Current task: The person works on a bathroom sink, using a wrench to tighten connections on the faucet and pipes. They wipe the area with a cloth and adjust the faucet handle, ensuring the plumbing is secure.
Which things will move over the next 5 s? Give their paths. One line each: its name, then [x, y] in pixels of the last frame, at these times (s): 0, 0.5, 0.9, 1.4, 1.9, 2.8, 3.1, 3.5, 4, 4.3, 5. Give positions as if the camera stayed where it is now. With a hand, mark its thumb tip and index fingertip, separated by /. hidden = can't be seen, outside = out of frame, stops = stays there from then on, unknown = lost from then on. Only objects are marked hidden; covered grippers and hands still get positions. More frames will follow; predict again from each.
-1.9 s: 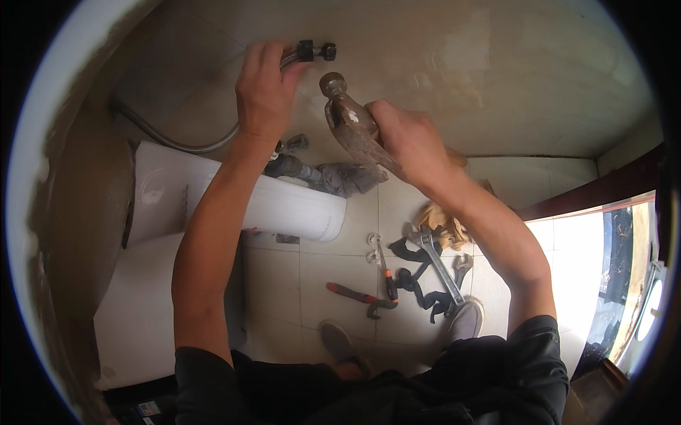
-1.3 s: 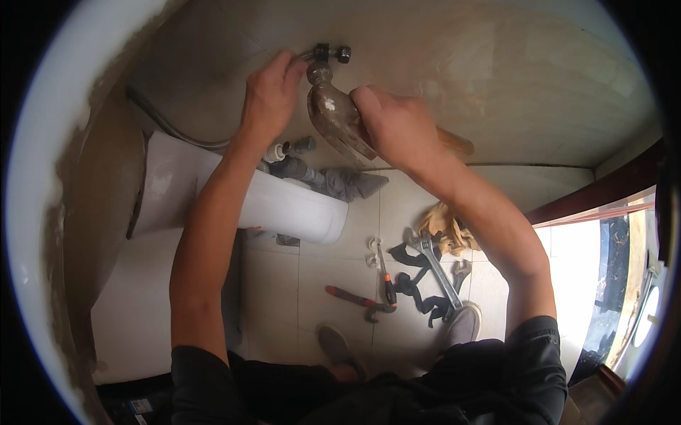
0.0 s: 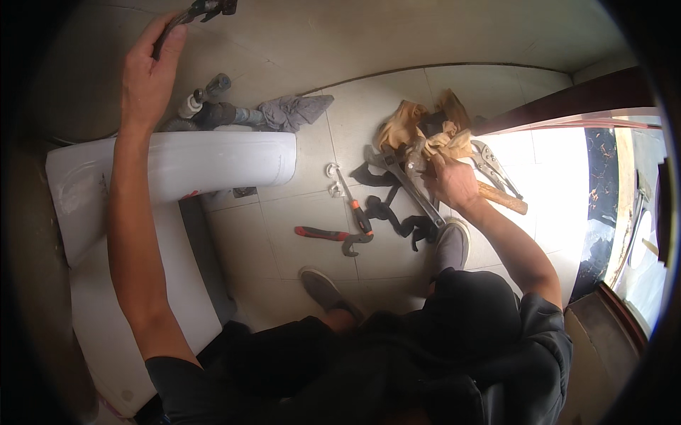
claw hammer with wooden handle: [479, 190] [465, 193] [445, 197] stops
braided metal supply hose: [173, 25] [189, 61] [182, 71] [186, 71] [206, 70] [198, 82] [200, 85] [141, 126] [210, 71] [221, 70] [207, 78]
dark plastic mounting nut: [210, 6] [214, 54] [213, 66] [212, 82] [221, 70] [229, 77] [234, 81] [228, 84] [221, 60] [223, 72] [217, 79]
left hand: [186, 27]/[183, 17] [198, 67]/[199, 53] [197, 73]/[198, 55] [207, 73]/[201, 64] [225, 80]/[205, 72] [219, 65]/[201, 86] [221, 68]/[208, 88] [216, 61]/[204, 85] [207, 51]/[201, 74] [220, 48]/[207, 81] [205, 55]/[199, 87]
right hand: [424, 176]/[436, 163] [376, 152]/[378, 120] [194, 85]/[214, 70] [210, 52]/[220, 83] [212, 48]/[218, 83] [209, 70]/[219, 76] [207, 83]/[218, 92] [209, 82]/[217, 93] [212, 79]/[213, 85] [213, 87]/[214, 73] [211, 90]/[215, 77]

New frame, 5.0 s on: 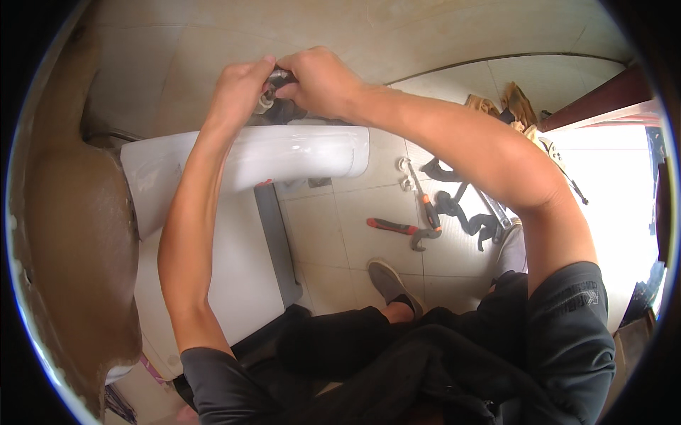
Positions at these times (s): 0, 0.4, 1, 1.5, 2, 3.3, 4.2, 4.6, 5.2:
braided metal supply hose: [277, 76] [269, 76] hidden hidden hidden [259, 78] hidden hidden hidden
dark plastic mounting nut: [285, 79] [286, 83] [381, 234] [321, 254] [309, 252] hidden hidden hidden hidden
left hand: [269, 58]/[268, 87] [265, 69]/[273, 82] [264, 69]/[262, 64] [336, 245]/[326, 239] [314, 251]/[314, 248] [361, 205]/[365, 192] [382, 264]/[395, 240] [381, 280]/[382, 261] [379, 275]/[376, 265]
right hand: [280, 89]/[283, 76] [289, 101]/[281, 87] [334, 89]/[321, 63] [446, 173]/[443, 161] [465, 208]/[460, 201] [366, 169]/[361, 159] [410, 161]/[407, 147] [429, 160]/[432, 149] [547, 190]/[551, 167]

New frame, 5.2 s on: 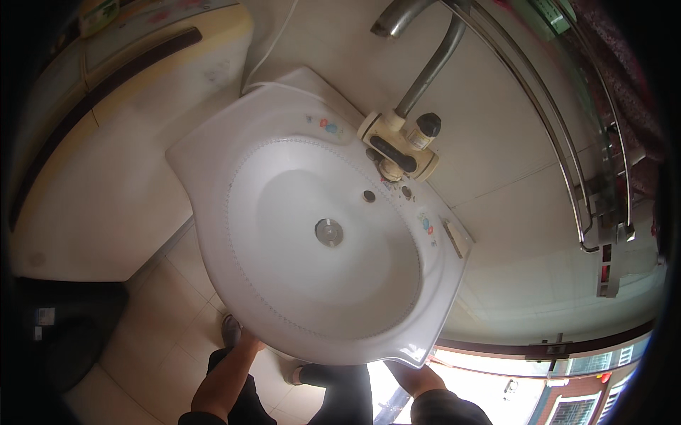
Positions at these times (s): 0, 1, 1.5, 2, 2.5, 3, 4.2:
cream faucet with curved metal spout: [399, 145] [399, 145] [399, 145] [399, 145] [408, 144] [402, 147] [382, 188]
right hand: [357, 342]/[361, 336] [409, 363]/[410, 355] [400, 377]/[397, 374] [425, 342]/[420, 333] [420, 168]/[423, 131] [473, 99]/[465, 113] [495, 162]/[502, 178]

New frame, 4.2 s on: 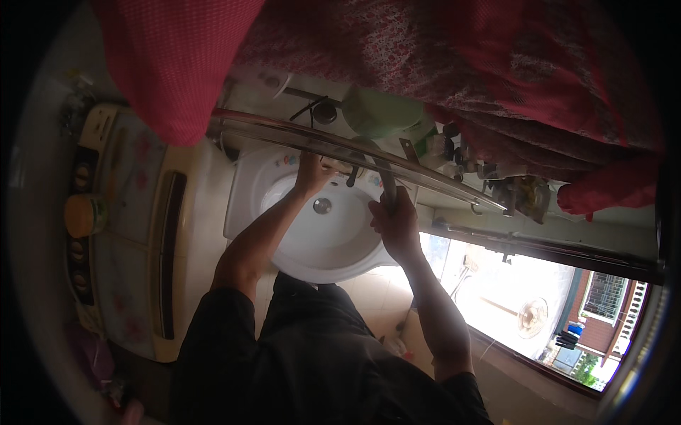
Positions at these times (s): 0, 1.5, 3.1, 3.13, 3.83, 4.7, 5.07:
cream faucet with curved metal spout: [344, 165] [341, 163] [335, 158] [338, 159] [344, 167] [362, 169] [355, 169]
left hand: [335, 172]/[327, 144] [315, 156]/[318, 158] [317, 139]/[328, 140] [318, 139]/[329, 141] [319, 142]/[326, 146] [368, 150]/[360, 149] [322, 147]/[324, 147]
right hand: [374, 203]/[384, 203] [378, 201]/[383, 200] [283, 198]/[287, 175] [288, 195]/[293, 173] [326, 201]/[340, 183] [407, 195]/[408, 198] [404, 200]/[405, 205]

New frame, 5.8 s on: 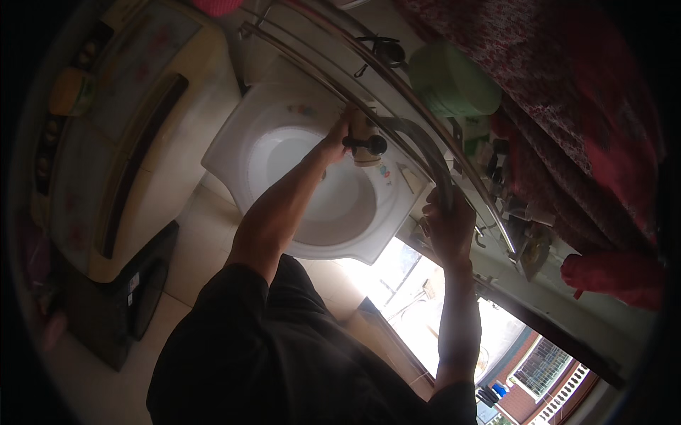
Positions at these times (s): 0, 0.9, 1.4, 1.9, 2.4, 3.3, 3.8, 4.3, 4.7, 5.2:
left hand: [350, 106]/[369, 115] [348, 126]/[371, 136] [351, 133]/[371, 144] [345, 130]/[365, 141] [344, 127]/[364, 137] [350, 132]/[368, 140] [360, 138]/[372, 145] [369, 145]/[377, 146] stops
right hand: [418, 207]/[427, 204] [436, 214]/[441, 207] [444, 219]/[455, 209] [432, 202]/[448, 188] [428, 198]/[445, 187] [420, 198]/[430, 201] [432, 209]/[451, 201] [439, 217]/[442, 226] [445, 214]/[449, 220] [453, 208]/[457, 208]

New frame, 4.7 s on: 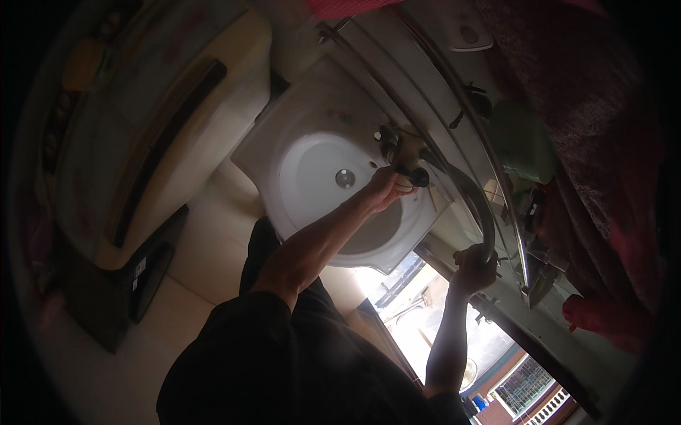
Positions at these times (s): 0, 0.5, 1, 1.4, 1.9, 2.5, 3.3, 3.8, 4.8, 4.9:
left hand: [408, 165]/[415, 170] [408, 164]/[416, 165] [406, 162]/[414, 168] [400, 157]/[411, 162] [405, 161]/[411, 168] [393, 146]/[410, 160] [392, 148]/[403, 163] [389, 143]/[397, 163] [403, 177]/[400, 144] [401, 176]/[399, 146]
right hand: [471, 243]/[474, 249] [479, 238]/[483, 239] [475, 246]/[476, 250] [474, 233]/[484, 231] [460, 251]/[459, 261] [467, 239]/[471, 246] [448, 244]/[462, 258] [419, 240]/[432, 253] [452, 237]/[464, 238] [452, 238]/[465, 236]

